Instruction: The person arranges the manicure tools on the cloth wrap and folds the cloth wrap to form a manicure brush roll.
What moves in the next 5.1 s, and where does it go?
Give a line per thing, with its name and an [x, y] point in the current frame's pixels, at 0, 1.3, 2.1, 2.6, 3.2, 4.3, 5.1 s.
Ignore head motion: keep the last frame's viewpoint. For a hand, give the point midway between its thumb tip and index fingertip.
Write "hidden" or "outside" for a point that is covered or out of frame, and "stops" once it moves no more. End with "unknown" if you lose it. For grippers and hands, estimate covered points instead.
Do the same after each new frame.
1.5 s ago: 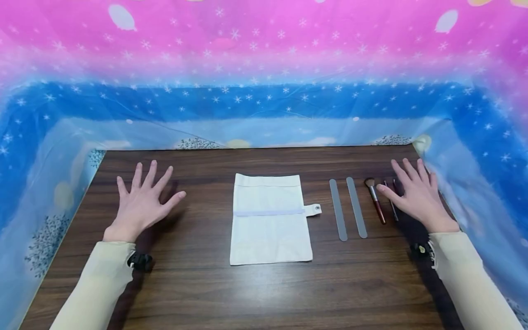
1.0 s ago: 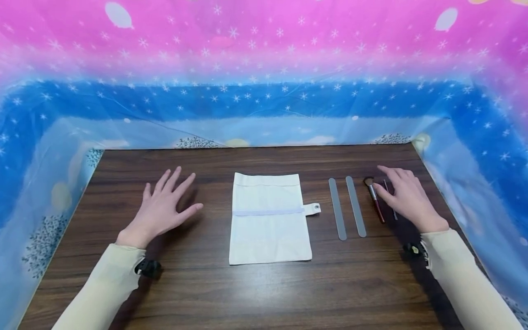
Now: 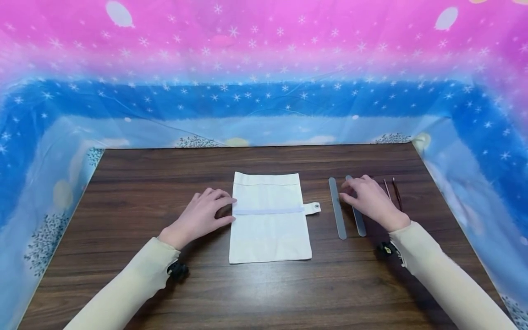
gray nail file: [337, 208] [338, 205] [334, 204] [331, 194] [316, 181] [280, 172] [260, 168]
right hand: [332, 192] [326, 194] [322, 188] [320, 178] [307, 165] [276, 158] [259, 154]

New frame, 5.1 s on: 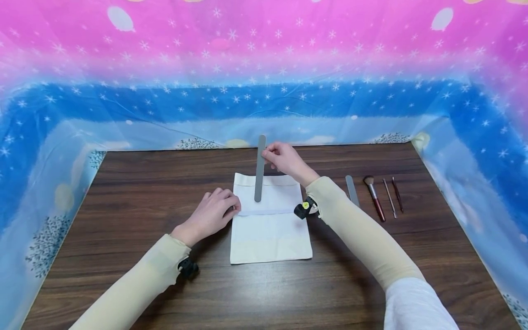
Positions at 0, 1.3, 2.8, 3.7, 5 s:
gray nail file: [260, 169] [243, 183] [244, 203] [243, 211] [243, 220]
right hand: [259, 155] [243, 168] [241, 177] [241, 186] [239, 195]

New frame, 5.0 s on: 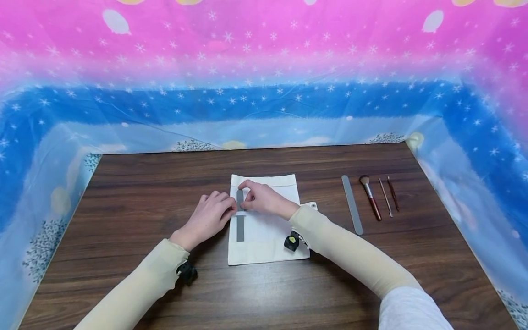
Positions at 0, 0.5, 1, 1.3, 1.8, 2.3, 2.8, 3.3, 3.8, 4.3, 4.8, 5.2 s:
gray nail file: [352, 204] [352, 204] [352, 204] [352, 204] [352, 204] [352, 204] [346, 203] [347, 203] [348, 203] [347, 203] [339, 204] [337, 204]
left hand: [232, 211] [232, 212] [233, 213] [236, 213] [243, 214] stops
right hand: [237, 196] [239, 195] [251, 191] [265, 188] [290, 185] [315, 185] [337, 185] [341, 186] [340, 187] [337, 188] [332, 188] [328, 186]

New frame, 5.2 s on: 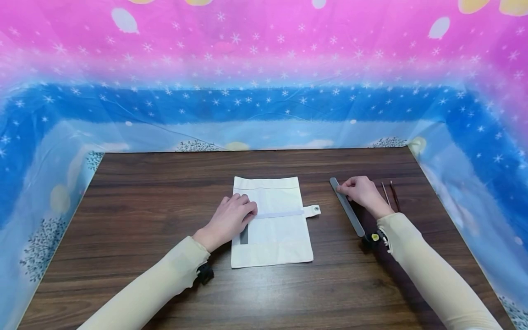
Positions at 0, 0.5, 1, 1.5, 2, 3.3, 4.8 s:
gray nail file: [347, 207] [336, 198] [319, 194] [300, 191] [286, 188] [264, 181] [261, 204]
right hand: [331, 188] [327, 178] [311, 173] [293, 166] [277, 161] [261, 153] [256, 176]

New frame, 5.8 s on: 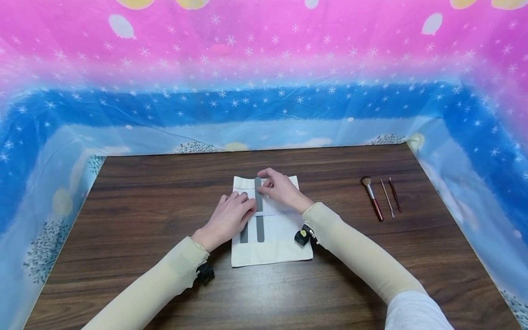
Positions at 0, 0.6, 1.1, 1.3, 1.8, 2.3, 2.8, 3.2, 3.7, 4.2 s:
gray nail file: [259, 210] [259, 211] [259, 216] [260, 218] [260, 221] stops
left hand: [250, 212] [249, 211] [249, 212] [249, 212] [249, 212] [250, 214] [255, 213] [257, 213] [260, 212] [261, 213]
right hand: [253, 180] [253, 181] [253, 188] [254, 191] [254, 194] [264, 191] [287, 190] [306, 187] [329, 185] [349, 184]

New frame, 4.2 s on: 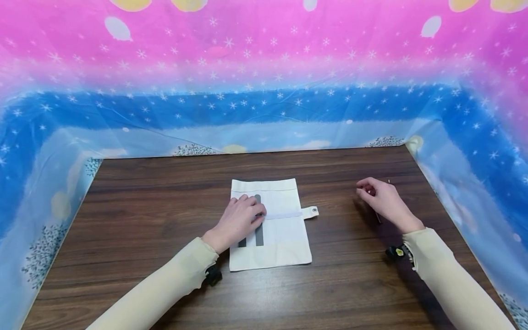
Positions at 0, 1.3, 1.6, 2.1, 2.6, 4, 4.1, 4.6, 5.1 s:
red-handled fluffy brush: [372, 200] [369, 200] [364, 198] [347, 195] [326, 194] [280, 188] [278, 189] [272, 194] [273, 195]
right hand: [348, 187] [355, 190] [351, 188] [336, 182] [317, 179] [276, 175] [274, 175] [267, 181] [266, 181]

